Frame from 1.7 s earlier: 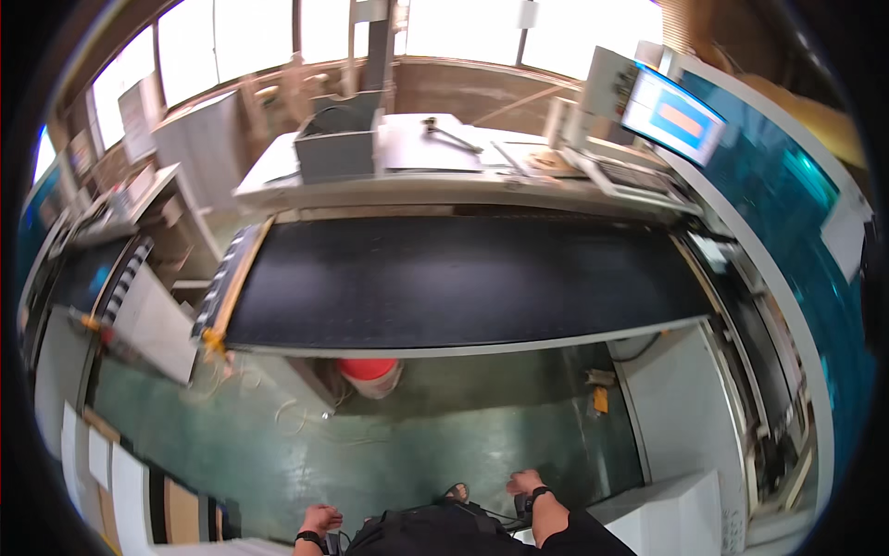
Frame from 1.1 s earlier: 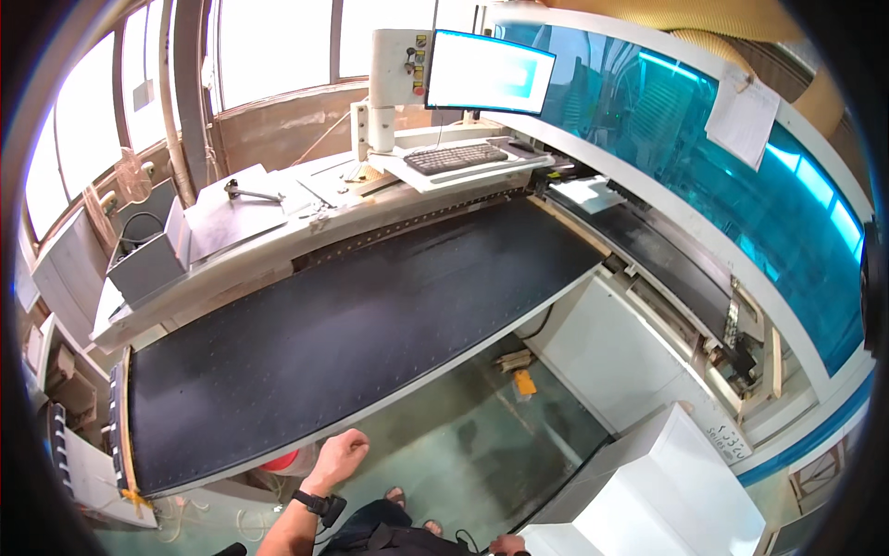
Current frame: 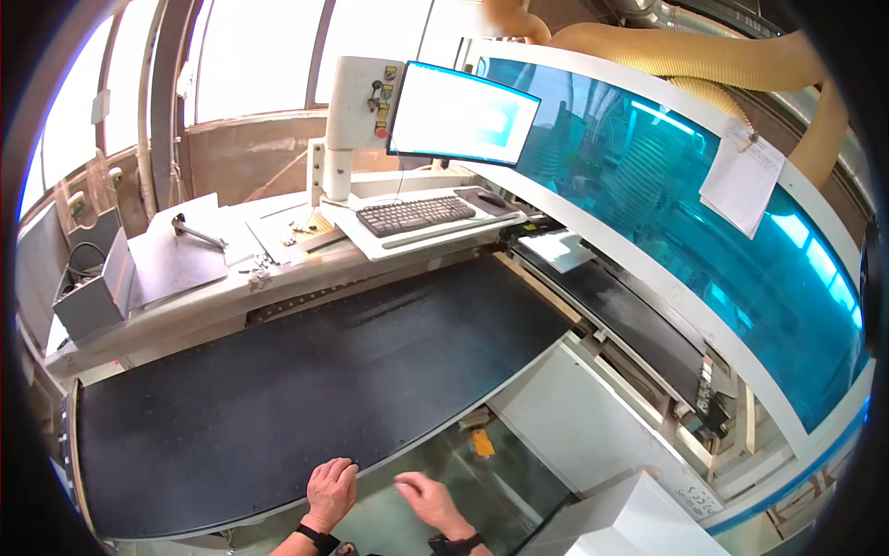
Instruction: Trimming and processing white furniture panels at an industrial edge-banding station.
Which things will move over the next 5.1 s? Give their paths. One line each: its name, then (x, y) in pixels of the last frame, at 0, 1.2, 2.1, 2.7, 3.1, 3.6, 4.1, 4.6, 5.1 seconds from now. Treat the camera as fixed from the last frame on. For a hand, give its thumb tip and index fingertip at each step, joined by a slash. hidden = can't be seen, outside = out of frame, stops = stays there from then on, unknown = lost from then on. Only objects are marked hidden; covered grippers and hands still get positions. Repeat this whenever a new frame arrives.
right hand: (401, 486)/(401, 480) (349, 456)/(350, 455) stops

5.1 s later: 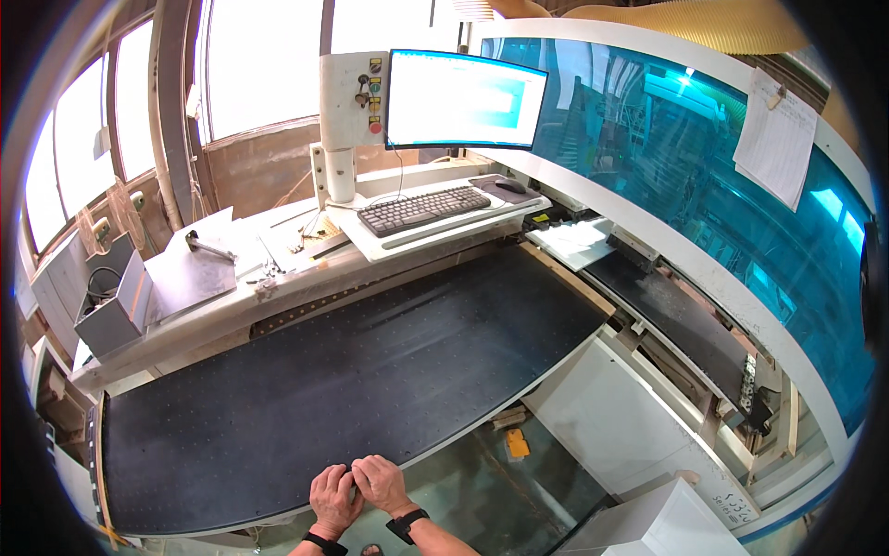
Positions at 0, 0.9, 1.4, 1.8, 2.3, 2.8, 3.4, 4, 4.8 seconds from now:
right hand: (356, 468)/(357, 466) (355, 468)/(357, 465) (355, 468)/(357, 465) (354, 469)/(357, 466) (350, 461)/(353, 459) (347, 460)/(350, 460) (350, 459)/(354, 460) (343, 454)/(348, 455) (346, 453)/(352, 456)

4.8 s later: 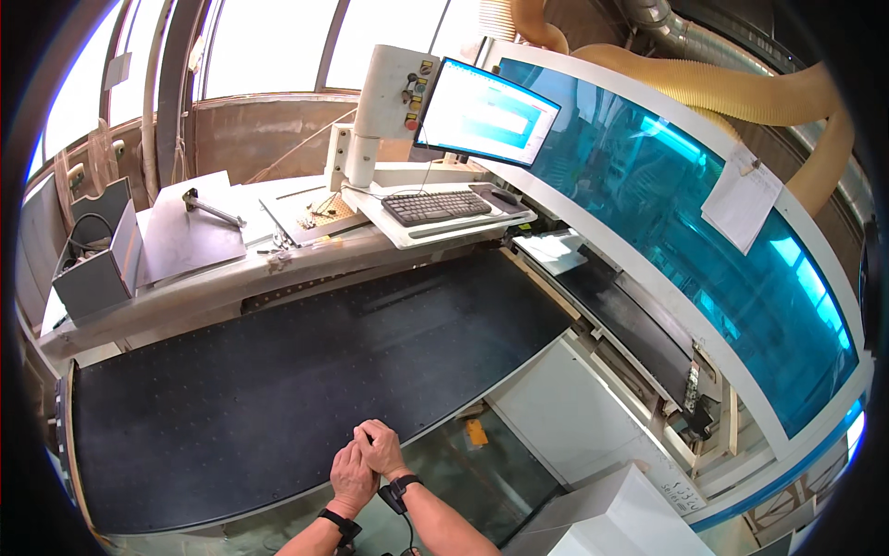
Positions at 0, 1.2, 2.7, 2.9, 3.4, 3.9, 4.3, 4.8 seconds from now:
long white door panel: (553, 250) (553, 250) (401, 300) (400, 311) (350, 428) (200, 472) (154, 462) (255, 426)
left hand: (377, 464)/(370, 444) (380, 465)/(370, 442) (380, 483)/(382, 476) (345, 527)/(350, 522) (304, 549)/(312, 539) unknown
right hand: (357, 428)/(361, 431) (361, 428)/(362, 431) (323, 388)/(327, 355) (320, 403)/(325, 371) (387, 550)/(378, 528) (396, 450)/(379, 445) (216, 485)/(208, 486) (279, 541)/(276, 539)

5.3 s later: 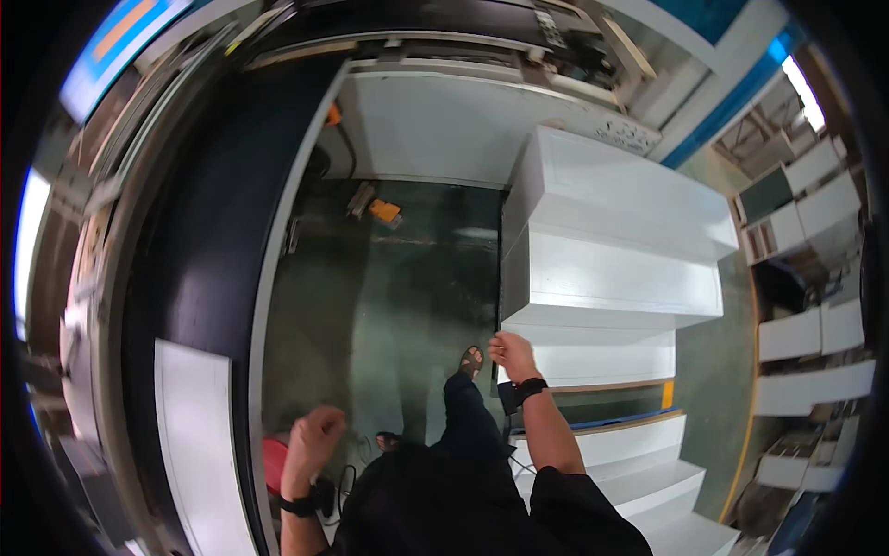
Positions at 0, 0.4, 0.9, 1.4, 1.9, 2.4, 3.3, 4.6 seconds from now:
long white door panel: (597, 356) (597, 356) (585, 377) (572, 384) (580, 377) (603, 362) (624, 302) (248, 144)
left hand: (339, 425)/(338, 417) (401, 399)/(398, 393) (391, 388)/(390, 387) (394, 371)/(390, 375) (440, 383)/(442, 378) (530, 366)/(535, 360) (295, 301)/(308, 292) (202, 352)/(206, 341)
right hand: (501, 332)/(495, 337) (519, 372)/(520, 373) (502, 394)/(500, 403) (502, 414)/(495, 423) (497, 439)/(485, 441) (543, 411)/(530, 395) (603, 362)/(602, 350) (315, 108)/(310, 118)

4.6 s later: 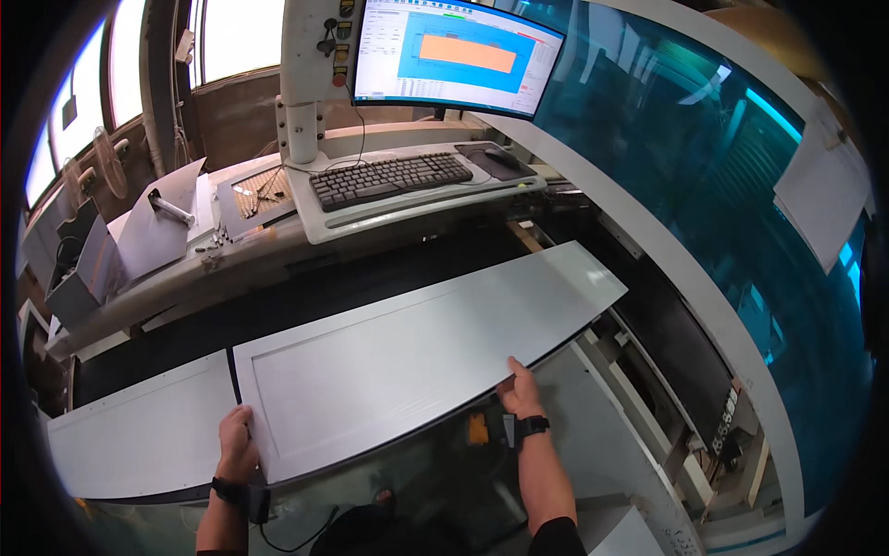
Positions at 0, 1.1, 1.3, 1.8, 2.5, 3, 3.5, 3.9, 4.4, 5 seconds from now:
long white door panel: (438, 354) (437, 271) (434, 271) (441, 276) (434, 276) (415, 275) (410, 284) (324, 306) stops
left hand: (245, 404)/(256, 400) (400, 405)/(395, 392) (396, 403)/(388, 391) (396, 406)/(387, 398) (407, 400)/(398, 396) (414, 394)/(406, 389) (403, 417)/(392, 408) (357, 509)/(366, 502) outside outside
right hand: (513, 356)/(501, 356) (469, 314)/(459, 289) (470, 306)/(460, 283) (498, 303)/(486, 279) (500, 296)/(489, 273) (505, 294)/(491, 271) (484, 307)/(478, 290) (371, 526)/(339, 536) outside outside

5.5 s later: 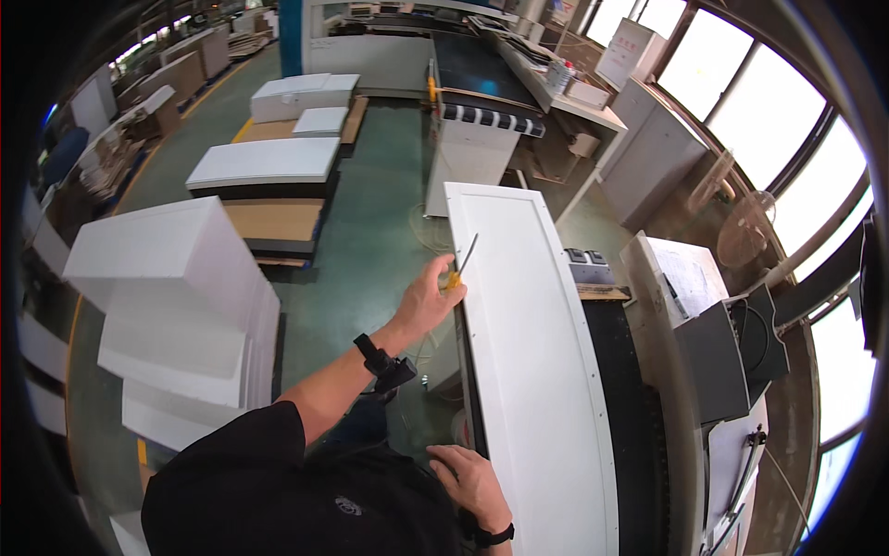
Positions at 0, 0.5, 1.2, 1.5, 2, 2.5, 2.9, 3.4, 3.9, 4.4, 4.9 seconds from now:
long white door panel: (539, 389) (539, 389) (539, 389) (511, 373) (520, 376) (524, 353) (517, 322) (511, 268) (511, 268) (533, 326) (527, 203)
yellow air blow gun: (453, 279) (468, 292) (547, 238) (532, 399) (603, 468) (616, 444) (615, 420) (495, 314) (456, 287) stops
left hand: (463, 291)/(451, 264) (470, 231)/(465, 254) (440, 236)/(450, 249) (429, 223)/(440, 240) (449, 234)/(452, 240) (450, 235)/(452, 242) (455, 241)/(457, 245) (438, 245)/(442, 257) (429, 359)/(436, 369) (496, 382)/(496, 387) (511, 436)/(519, 429)
right hand: (435, 463)/(434, 449) (456, 315)/(480, 291) (534, 248)/(544, 249) (520, 395)/(529, 405) (596, 465)/(597, 479) (607, 444)/(610, 462) (607, 421)/(608, 440) (479, 315)/(486, 312) (503, 350)/(508, 339) (612, 430)/(610, 442) (674, 381)/(667, 394)

